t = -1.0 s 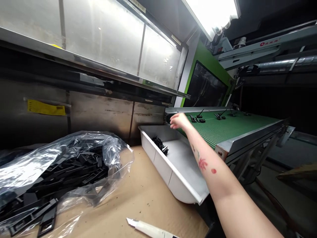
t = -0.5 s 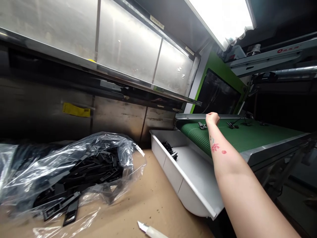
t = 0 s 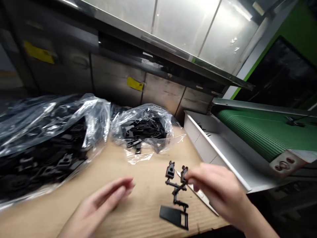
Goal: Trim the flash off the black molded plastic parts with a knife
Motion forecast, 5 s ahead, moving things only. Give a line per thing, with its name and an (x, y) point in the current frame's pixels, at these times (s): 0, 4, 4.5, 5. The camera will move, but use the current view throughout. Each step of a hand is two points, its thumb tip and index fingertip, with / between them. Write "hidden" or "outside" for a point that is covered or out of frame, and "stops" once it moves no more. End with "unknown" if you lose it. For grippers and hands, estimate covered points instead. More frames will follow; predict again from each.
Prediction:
white utility knife: (202, 196) hidden (193, 228) (172, 218)
long flat black plastic lever: (173, 216) (167, 220) (161, 211) (161, 212)
left hand: (129, 184)/(134, 178) (161, 223)/(166, 225) (158, 208)/(164, 209) (158, 207)/(162, 211)

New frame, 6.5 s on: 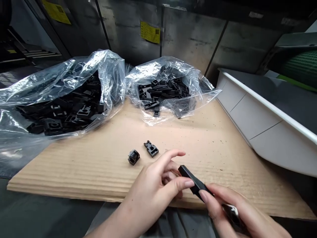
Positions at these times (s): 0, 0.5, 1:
long flat black plastic lever: (194, 182) (188, 178) (189, 177)
left hand: (190, 184)/(192, 163) (187, 177)/(194, 186) (185, 177)/(191, 189)

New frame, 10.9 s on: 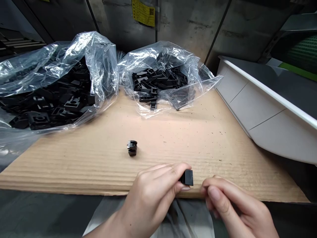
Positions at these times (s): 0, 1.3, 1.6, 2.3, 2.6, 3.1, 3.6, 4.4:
white utility knife: (207, 189) (190, 177) (189, 180) (188, 190) (199, 207) (194, 195) (190, 186) hidden
black plastic buckle piece: (187, 177) (173, 175) (172, 180) (174, 185) (176, 189) (172, 179) stops
left hand: (182, 178)/(194, 172) (179, 181)/(187, 162) (181, 184)/(189, 165) (183, 191)/(190, 172) (186, 206)/(191, 184) (181, 187)/(184, 165) (183, 191)/(181, 164) (183, 194)/(181, 156)
right hand: (206, 187)/(201, 192) (191, 186)/(185, 179) unknown

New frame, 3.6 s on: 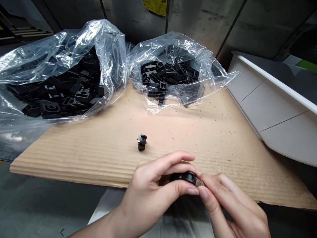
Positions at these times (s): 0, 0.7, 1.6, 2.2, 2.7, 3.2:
white utility knife: (200, 183) hidden (224, 212) (233, 191) (231, 192) (226, 213)
left hand: (194, 188)/(195, 161) (195, 192)/(196, 153) (189, 183)/(188, 138) (191, 193)/(191, 143) (190, 194)/(195, 146) (187, 191)/(188, 156)

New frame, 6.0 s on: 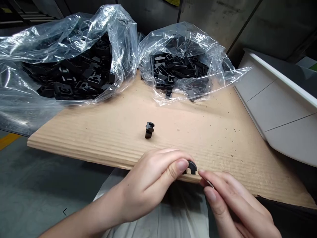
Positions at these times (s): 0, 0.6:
white utility knife: (210, 184) (201, 174)
left hand: (187, 159)/(197, 169) (187, 160)/(192, 174)
right hand: (204, 190)/(200, 177) (198, 183)/(196, 169)

